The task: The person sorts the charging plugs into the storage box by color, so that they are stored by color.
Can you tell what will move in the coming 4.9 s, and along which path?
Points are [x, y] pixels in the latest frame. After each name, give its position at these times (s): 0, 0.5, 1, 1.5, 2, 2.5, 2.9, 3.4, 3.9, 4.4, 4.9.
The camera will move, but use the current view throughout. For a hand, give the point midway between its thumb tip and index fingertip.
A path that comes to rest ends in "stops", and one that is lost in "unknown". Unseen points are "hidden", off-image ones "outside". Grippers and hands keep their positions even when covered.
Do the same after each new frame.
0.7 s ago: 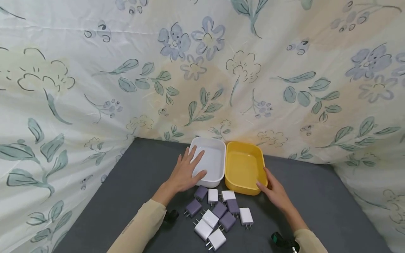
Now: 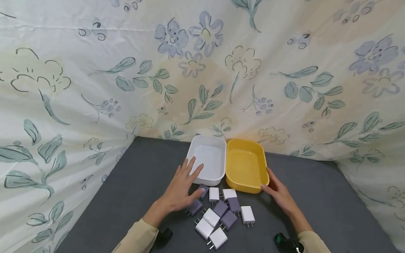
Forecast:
purple charging plug: [195, 207] [195, 207] [195, 207] [195, 207] [195, 207] [195, 207] [195, 207] [194, 208] [195, 206] [201, 197] [210, 186]
left hand: [205, 178] [204, 186] [200, 193] [200, 202] [196, 204] [195, 204] [196, 208] [195, 208] [195, 205] [202, 197] [211, 185]

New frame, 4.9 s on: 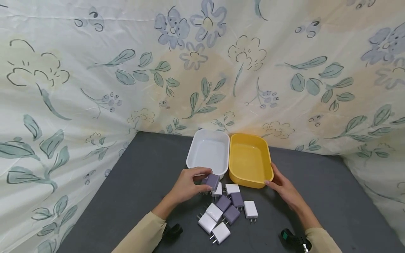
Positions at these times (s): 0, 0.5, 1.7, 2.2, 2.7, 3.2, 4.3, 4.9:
purple charging plug: [213, 181] [223, 169] [238, 160] [241, 159] [243, 159] [243, 158] [238, 168] [238, 168]
left hand: [213, 180] [224, 168] [240, 158] [243, 156] [245, 156] [245, 155] [244, 154] [237, 155]

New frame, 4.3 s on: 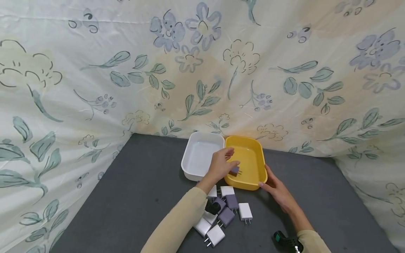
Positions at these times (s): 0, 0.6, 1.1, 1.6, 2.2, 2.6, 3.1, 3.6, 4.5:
left hand: [239, 156] [232, 157] [227, 159] [223, 165] [215, 172] [208, 177] [202, 182] [199, 185] [203, 188]

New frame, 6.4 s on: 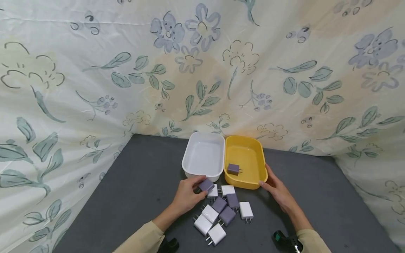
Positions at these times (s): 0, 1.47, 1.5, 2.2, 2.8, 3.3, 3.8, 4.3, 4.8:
purple charging plug: [206, 185] [227, 174] [227, 174] [236, 171] [238, 169] [240, 168] [237, 173] stops
left hand: [208, 185] [231, 174] [231, 173] [239, 170] [241, 168] [242, 167] [240, 166] [239, 167] [236, 172]

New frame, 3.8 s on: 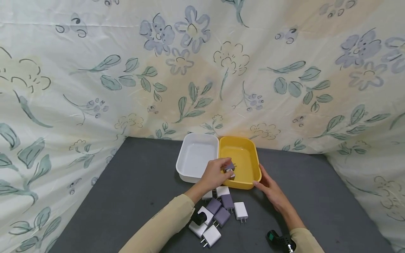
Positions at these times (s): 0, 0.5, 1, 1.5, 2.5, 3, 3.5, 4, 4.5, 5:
left hand: [234, 166] [233, 167] [230, 173] [227, 178] [212, 186] [208, 188] [208, 194] stops

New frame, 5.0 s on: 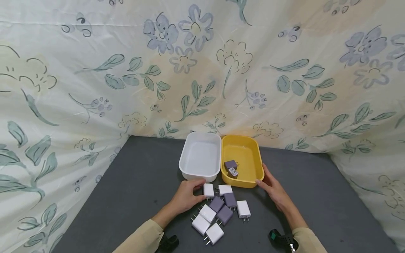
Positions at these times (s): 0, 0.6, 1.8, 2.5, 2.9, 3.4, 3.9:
white charging plug: [208, 190] [211, 188] [213, 174] [208, 164] [209, 162] stops
left hand: [208, 191] [210, 189] [210, 175] [206, 165] [207, 162] [210, 161] [211, 162]

